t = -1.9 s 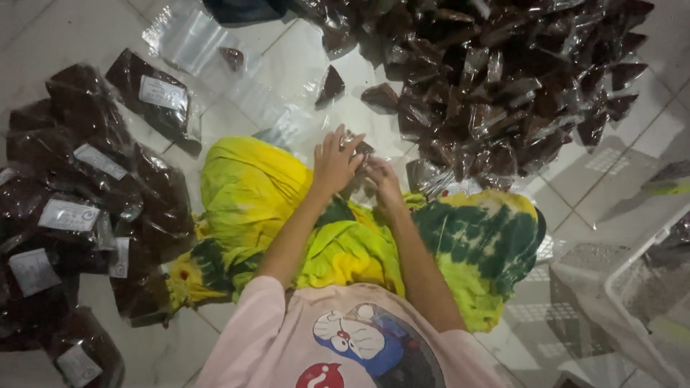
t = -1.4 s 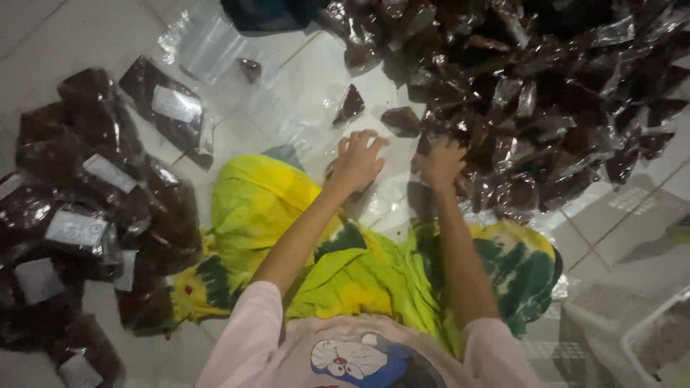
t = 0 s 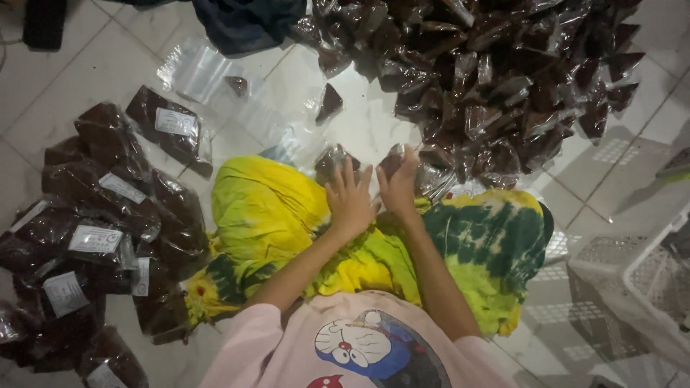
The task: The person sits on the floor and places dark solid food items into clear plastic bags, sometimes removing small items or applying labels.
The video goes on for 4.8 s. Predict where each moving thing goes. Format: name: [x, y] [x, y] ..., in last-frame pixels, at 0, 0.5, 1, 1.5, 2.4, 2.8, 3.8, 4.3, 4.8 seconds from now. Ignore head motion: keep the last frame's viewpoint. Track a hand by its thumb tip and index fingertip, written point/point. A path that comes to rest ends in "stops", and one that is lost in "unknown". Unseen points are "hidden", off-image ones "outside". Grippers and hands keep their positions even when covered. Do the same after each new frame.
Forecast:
clear plastic bag of dark pieces: [340, 170] [330, 163] [337, 171] [326, 174] [320, 183] [318, 169] [316, 163] [324, 154] [334, 150]
wrapped dark triangular piece: [392, 162] [360, 194] hidden hidden hidden hidden hidden hidden hidden
wrapped dark triangular piece: [329, 102] [329, 102] [329, 102] [329, 102] [334, 106] [375, 147] [358, 184] hidden hidden
wrapped dark triangular piece: [403, 168] [366, 198] hidden hidden hidden hidden hidden hidden hidden
wrapped dark triangular piece: hidden hidden hidden hidden [406, 99] [393, 152] [371, 186] hidden hidden
left hand: [377, 194]/[369, 166] [346, 180]/[343, 182] [358, 193]/[355, 192] [345, 179]/[337, 166] [336, 135]/[332, 111] [378, 168]/[379, 169] [360, 204]/[362, 177] [345, 185]/[345, 172] [349, 186]/[347, 174]
right hand: [376, 172]/[405, 147] [357, 213]/[351, 180] [359, 180]/[355, 190] [353, 193]/[355, 185] [396, 116]/[407, 92] [382, 142]/[394, 142] [365, 194]/[372, 177] [367, 195]/[368, 190] [376, 200]/[377, 197]

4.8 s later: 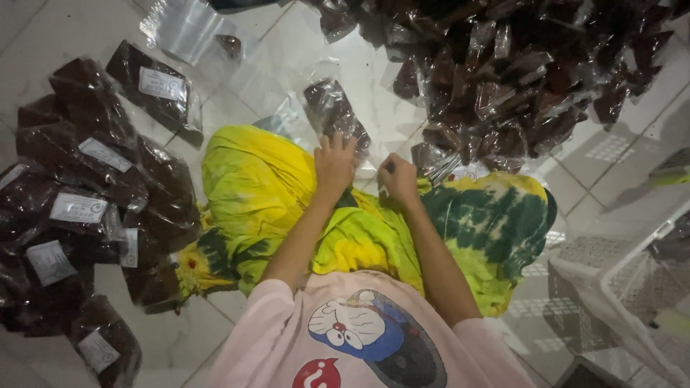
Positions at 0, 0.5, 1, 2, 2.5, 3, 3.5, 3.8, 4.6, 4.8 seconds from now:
white paper label: hidden hidden hidden [452, 166] [375, 197] [368, 173] [374, 175] [379, 176] [347, 131] [347, 131]
left hand: [352, 158]/[351, 145] [346, 156]/[351, 150] [361, 163]/[369, 142] [361, 156]/[364, 135] [355, 172]/[355, 163] [367, 174]/[363, 172] [368, 171]/[363, 168] [370, 170]/[366, 168] [379, 181]/[375, 175] [362, 160]/[355, 156]
right hand: [380, 174]/[381, 172] [476, 161]/[483, 166] [481, 166]/[480, 168] [475, 155]/[482, 146] [394, 191]/[395, 180] [379, 166]/[382, 165] [360, 195]/[358, 173] [407, 177]/[407, 173] [375, 163]/[377, 156] [357, 160]/[364, 164]

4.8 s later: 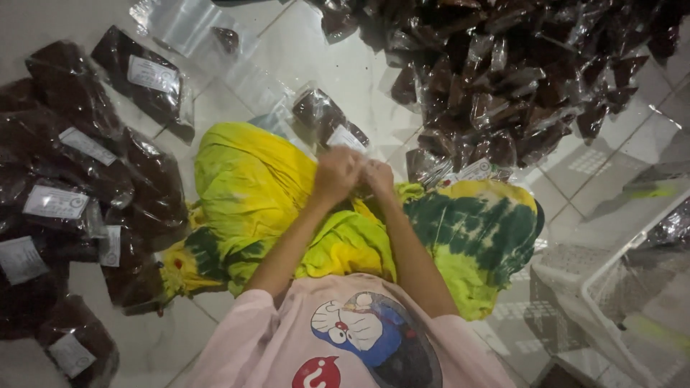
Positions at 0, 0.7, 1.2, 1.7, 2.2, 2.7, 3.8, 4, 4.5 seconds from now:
clear plastic bag of dark pieces: [330, 125] [332, 131] [333, 128] [336, 124] [340, 119] [342, 119] [326, 111] [322, 115] [323, 106]
wrapped dark triangular piece: [404, 85] [404, 92] [428, 95] [390, 166] [390, 115] [394, 141] [396, 146] [396, 148] [366, 173]
wrapped dark triangular piece: hidden hidden [441, 88] [394, 122] [397, 106] [404, 136] [405, 143] [405, 145] [372, 179]
left hand: [361, 162]/[355, 157] [353, 151]/[342, 120] [355, 148]/[342, 117] [359, 143]/[346, 112] [363, 142]/[350, 109] [363, 140]/[350, 106] [372, 155]/[359, 122] [371, 167]/[361, 143] [360, 158]/[356, 159]
right hand: [354, 161]/[360, 165] [403, 84]/[413, 82] [417, 98]/[431, 86] [382, 168]/[391, 159] [378, 121]/[402, 96] [382, 146]/[407, 118] [383, 156]/[411, 126] [382, 156]/[415, 125] [365, 199]/[351, 171]

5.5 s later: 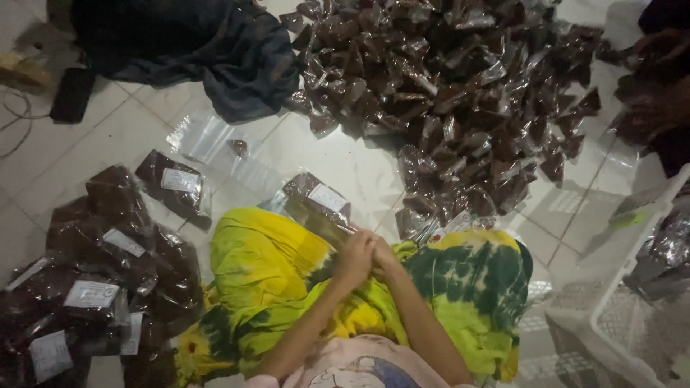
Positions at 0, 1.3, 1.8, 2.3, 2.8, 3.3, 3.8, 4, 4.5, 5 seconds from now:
clear plastic bag of dark pieces: [321, 205] [372, 242] [370, 276] [368, 292] [363, 295] [364, 327] [367, 322] [363, 295] stops
white paper label: [328, 198] [362, 243] hidden hidden hidden hidden hidden hidden hidden hidden
left hand: [373, 243]/[372, 242] [385, 272]/[383, 223] [383, 292]/[377, 268] [370, 306]/[372, 281] [366, 297]/[363, 282] [368, 351]/[379, 310] [371, 315]/[374, 302] [377, 312]/[372, 308] [385, 333]/[376, 330] [388, 316]/[381, 293]
right hand: [360, 244]/[353, 236] [390, 226]/[381, 240] [395, 263]/[399, 251] [420, 283]/[436, 256] [405, 304]/[401, 299] [377, 335]/[395, 348] [385, 337]/[400, 278] [396, 303]/[403, 301] [392, 345]/[389, 327] [391, 286]/[377, 298]

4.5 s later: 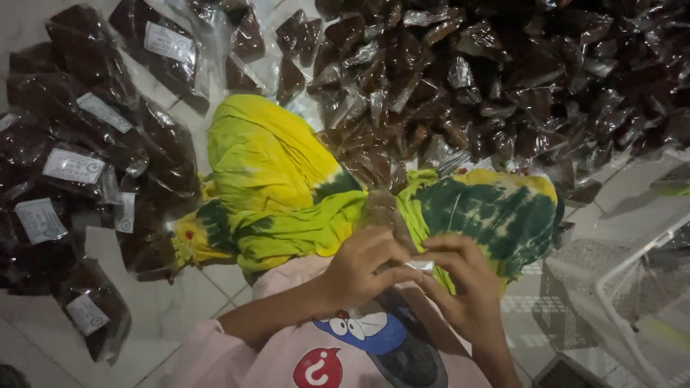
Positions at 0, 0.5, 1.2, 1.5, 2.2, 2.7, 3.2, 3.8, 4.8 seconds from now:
clear plastic bag of dark pieces: [388, 228] [386, 223] [365, 202] [364, 193] [371, 185] [393, 190] [393, 196] hidden hidden
small metal stapler: hidden hidden hidden [451, 149] [401, 161] [428, 168] [422, 169] [414, 170] hidden
left hand: [416, 270]/[406, 265] [414, 248]/[413, 225] [406, 215]/[393, 214] [396, 205]/[384, 206] [386, 171]/[376, 161] [402, 187]/[402, 180] [406, 222]/[407, 168] [197, 180]/[118, 146] [459, 0]/outside
right hand: [417, 279]/[417, 262] [426, 219]/[404, 227] [427, 157]/[459, 152] [448, 135]/[465, 146] [407, 139]/[386, 152] [443, 145]/[416, 171] [464, 150]/[430, 162] [400, 181]/[408, 176] [493, 3]/[507, 15]

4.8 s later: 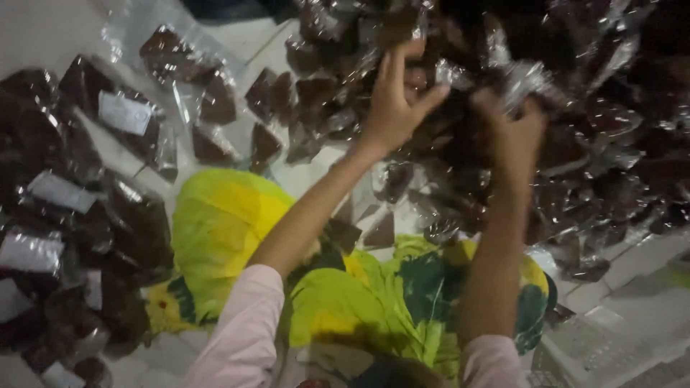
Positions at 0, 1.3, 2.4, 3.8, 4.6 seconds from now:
wrapped dark triangular piece: hidden hidden [379, 215] [351, 219] [348, 220]
left hand: [445, 97]/[419, 47] [241, 136]/[224, 122] [377, 244]/[372, 218] [356, 228]/[346, 210] [339, 210]/[336, 196]
right hand: [483, 100]/[499, 109] [426, 160]/[441, 136] [386, 229]/[392, 210] [377, 204]/[389, 200] [379, 201]/[377, 193]

